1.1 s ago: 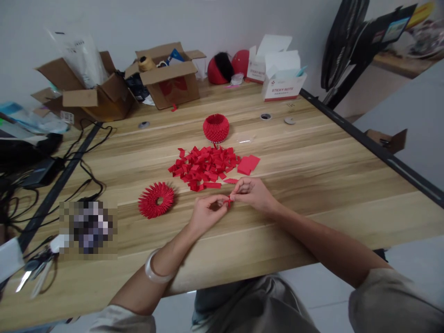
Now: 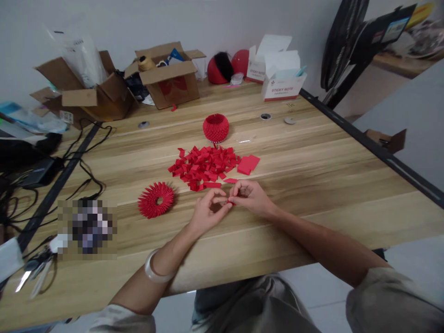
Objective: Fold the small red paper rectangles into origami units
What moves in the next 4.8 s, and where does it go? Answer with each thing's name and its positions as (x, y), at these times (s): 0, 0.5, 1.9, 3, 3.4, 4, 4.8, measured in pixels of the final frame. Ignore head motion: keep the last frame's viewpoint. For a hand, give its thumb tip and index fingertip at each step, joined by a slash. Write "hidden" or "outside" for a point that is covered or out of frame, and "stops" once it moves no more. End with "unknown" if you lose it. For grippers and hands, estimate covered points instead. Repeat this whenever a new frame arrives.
small folded red paper unit: (228, 200) (226, 196) (227, 199) (219, 189) (219, 188) (222, 190) (223, 191)
strip of nested red origami units: (232, 181) (232, 181) (232, 181) (231, 186) (229, 191) stops
left hand: (231, 206)/(226, 198) (225, 197)/(223, 196) (227, 201)/(221, 203) (220, 191)/(220, 189) (220, 191)/(219, 187) (221, 192)/(220, 189) (224, 195)/(223, 192)
right hand: (228, 200)/(235, 197) (227, 198)/(230, 198) (228, 205)/(230, 201) (237, 188)/(226, 186) (231, 195)/(222, 188) (234, 191)/(228, 189) (235, 192)/(229, 190)

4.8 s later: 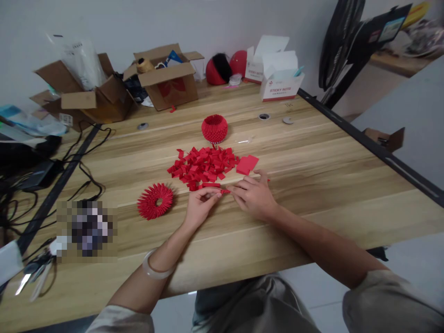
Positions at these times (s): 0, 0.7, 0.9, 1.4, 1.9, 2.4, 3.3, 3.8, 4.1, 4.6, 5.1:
strip of nested red origami units: (228, 191) (245, 190) (244, 192) (240, 194) (232, 184) (243, 184) stops
small red paper rectangle: (212, 185) (212, 185) (212, 185) (212, 185) (216, 187) (222, 195) (233, 206) (234, 203) (230, 196) (228, 201) (228, 200)
left hand: (223, 195)/(222, 192) (225, 196)/(223, 194) (226, 198)/(224, 195) (226, 197)/(223, 194) (213, 192)/(217, 185) (216, 194)/(221, 187) (218, 193)/(220, 191) (212, 189)/(214, 186) (220, 195)/(218, 180) (231, 205)/(231, 202) (232, 207)/(230, 204)
right hand: (234, 192)/(228, 190) (234, 195)/(229, 192) (231, 198)/(226, 194) (229, 198)/(225, 194) (234, 191)/(230, 184) (230, 199)/(224, 195) (230, 199)/(228, 202) (226, 209)/(227, 207) (227, 198)/(228, 198) (225, 202)/(230, 199) (225, 203)/(233, 203)

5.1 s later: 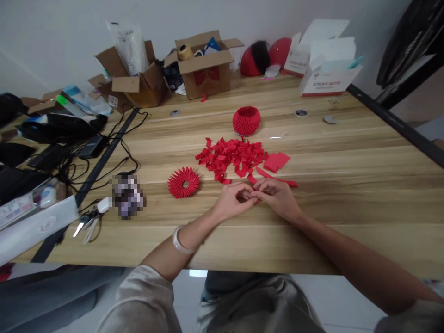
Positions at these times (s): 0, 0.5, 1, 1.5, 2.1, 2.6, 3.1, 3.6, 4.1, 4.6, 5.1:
left hand: (258, 200)/(255, 197) (250, 196)/(254, 194) (252, 192)/(254, 193) (253, 188)/(252, 191) (251, 187)/(250, 190) (250, 186)/(251, 189) (252, 188)/(251, 190) (249, 189)/(248, 190) (253, 194)/(252, 195) (251, 193)/(251, 195) (249, 198)/(247, 197)
right hand: (251, 195)/(259, 197) (252, 193)/(256, 194) (252, 193)/(250, 195) (253, 191)/(250, 190) (254, 191)/(251, 190) (258, 195)/(250, 195) (257, 197)/(248, 197) (258, 191)/(252, 189) (253, 195)/(253, 196) (253, 195)/(252, 193) (253, 193)/(251, 191)

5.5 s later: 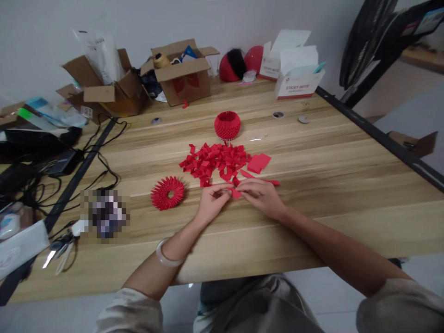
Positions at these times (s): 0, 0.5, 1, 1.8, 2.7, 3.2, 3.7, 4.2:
right hand: (241, 193)/(235, 192) (241, 194)/(234, 196) (240, 191)/(241, 192) (238, 194)/(243, 193) (239, 191)/(238, 192) (239, 192)/(238, 193) (240, 191)/(241, 192) (241, 192)/(244, 192)

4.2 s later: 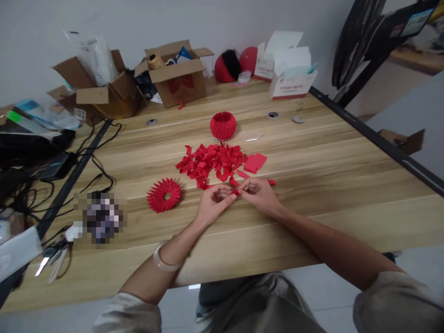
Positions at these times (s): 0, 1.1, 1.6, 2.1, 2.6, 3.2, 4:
left hand: (235, 196)/(231, 191) (231, 197)/(233, 190) (233, 197)/(234, 191) (233, 197)/(235, 191) (233, 196)/(233, 190) (233, 196)/(233, 190) (232, 194)/(220, 185)
right hand: (238, 193)/(241, 193) (236, 193)/(237, 192) (235, 193)/(237, 192) (235, 192)/(237, 193) (234, 198)/(234, 195) (234, 195)/(238, 199) (232, 196)/(236, 203)

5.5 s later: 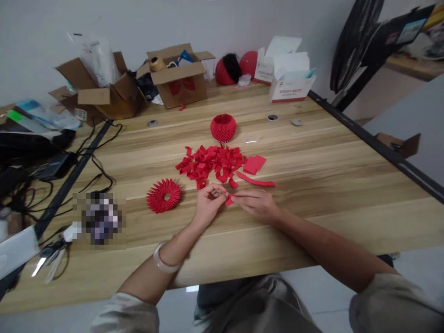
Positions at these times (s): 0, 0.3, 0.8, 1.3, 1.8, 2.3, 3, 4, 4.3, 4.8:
small red paper rectangle: (230, 200) (230, 197) (232, 197) (233, 199) (233, 197) (231, 201) (232, 190) stops
right hand: (237, 202)/(230, 203) (237, 201)/(231, 202) (239, 200)/(233, 202) (237, 201)/(231, 199) (234, 197)/(235, 200) (233, 198)/(234, 201) (235, 197)/(236, 194) (237, 194)/(234, 191) (234, 193)/(235, 196) (234, 196)/(235, 198)

